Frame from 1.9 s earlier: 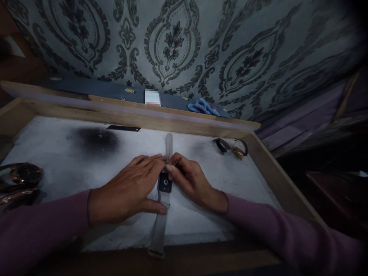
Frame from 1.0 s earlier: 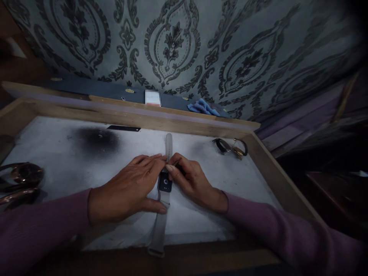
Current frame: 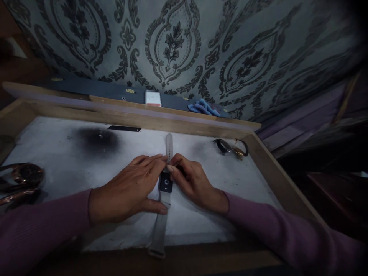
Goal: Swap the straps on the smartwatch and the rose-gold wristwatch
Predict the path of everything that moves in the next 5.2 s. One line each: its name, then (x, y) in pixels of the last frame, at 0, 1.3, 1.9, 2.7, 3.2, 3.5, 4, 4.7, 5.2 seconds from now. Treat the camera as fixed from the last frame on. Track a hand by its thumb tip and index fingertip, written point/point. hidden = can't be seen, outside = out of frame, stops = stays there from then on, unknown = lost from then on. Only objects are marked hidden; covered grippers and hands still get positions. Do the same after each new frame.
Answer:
thin metal pin tool: (175, 165) (174, 165) (174, 166) (182, 161) (178, 157) (176, 166) (187, 186) (197, 203) (193, 213)
left hand: (166, 213)/(172, 172) (164, 213)/(171, 173) (164, 212)/(172, 169) (165, 210)/(174, 169) (162, 201)/(177, 183) (156, 198)/(158, 190) (161, 170)/(159, 176) (179, 196)/(167, 178) (179, 196)/(168, 179)
right hand: (168, 167)/(172, 174) (166, 167)/(170, 174) (169, 167)/(171, 175) (174, 160)/(175, 167) (172, 158)/(171, 165) (177, 165)/(185, 174) (177, 183)/(185, 192) (184, 215)/(188, 219) (182, 220)/(187, 230)

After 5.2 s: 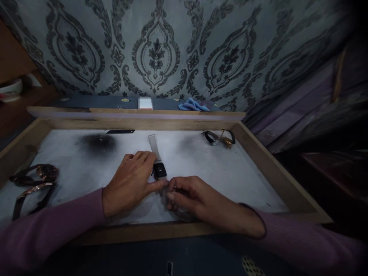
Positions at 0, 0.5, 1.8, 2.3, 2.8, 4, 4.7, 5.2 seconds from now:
thin metal pin tool: (174, 189) (178, 190) (173, 168) (171, 171) (170, 171) (172, 168) stops
right hand: (164, 195)/(170, 203) (170, 193)/(179, 202) (164, 169)/(172, 174) (166, 173)/(171, 177) (164, 173)/(170, 177) (163, 169)/(169, 173) stops

